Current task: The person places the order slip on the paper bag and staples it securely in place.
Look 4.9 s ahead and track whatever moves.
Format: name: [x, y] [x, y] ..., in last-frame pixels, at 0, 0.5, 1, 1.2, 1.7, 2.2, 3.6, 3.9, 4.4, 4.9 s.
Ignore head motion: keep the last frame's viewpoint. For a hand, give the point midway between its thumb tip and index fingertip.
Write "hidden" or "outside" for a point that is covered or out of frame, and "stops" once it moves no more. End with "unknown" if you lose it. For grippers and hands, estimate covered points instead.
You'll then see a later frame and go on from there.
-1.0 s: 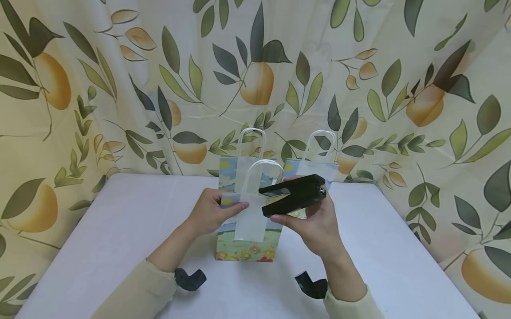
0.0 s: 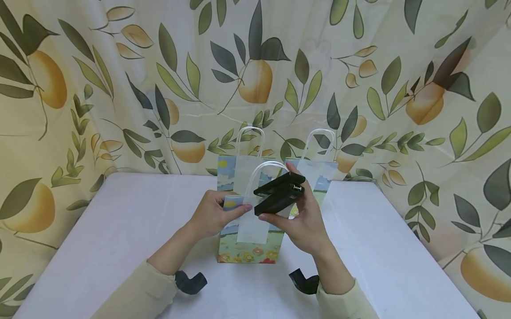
black stapler: [280, 193] [272, 187] [268, 186] [267, 186] [268, 185] [267, 185] [269, 183] stops
right hand: [284, 190] [277, 191] [270, 194] [269, 196] [268, 196] [268, 196] [269, 194] stops

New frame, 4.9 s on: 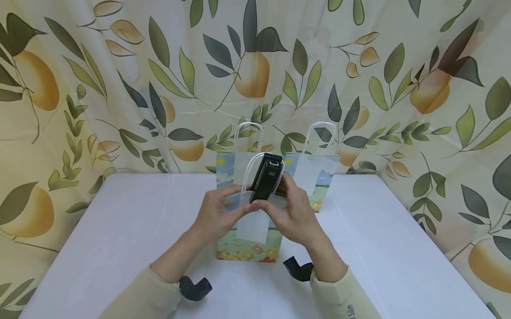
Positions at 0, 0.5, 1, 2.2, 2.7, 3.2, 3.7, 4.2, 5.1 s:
black stapler: [267, 178] [267, 180] [269, 186] [311, 168] [318, 161] [328, 158] [336, 156] [348, 154] [360, 159]
left hand: [264, 199] [265, 201] [259, 196] [255, 194] stops
right hand: [268, 189] [269, 191] [273, 188] [311, 174] [318, 167] [327, 163] [340, 158] [352, 153] [369, 153]

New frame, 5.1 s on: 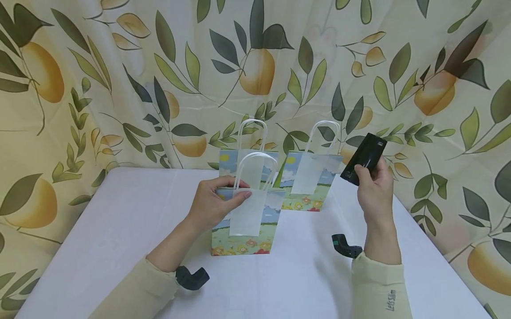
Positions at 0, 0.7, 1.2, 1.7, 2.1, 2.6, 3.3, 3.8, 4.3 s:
black stapler: [364, 159] [355, 167] [344, 181] [337, 193] [334, 197] [332, 201] [336, 204] stops
left hand: [258, 192] [258, 192] [258, 192] [258, 191] [258, 191] [258, 193] [255, 190] [248, 194] [240, 199]
right hand: [372, 154] [366, 163] [357, 178] [348, 188] [346, 192] [344, 196] [359, 179] [359, 167] [326, 173]

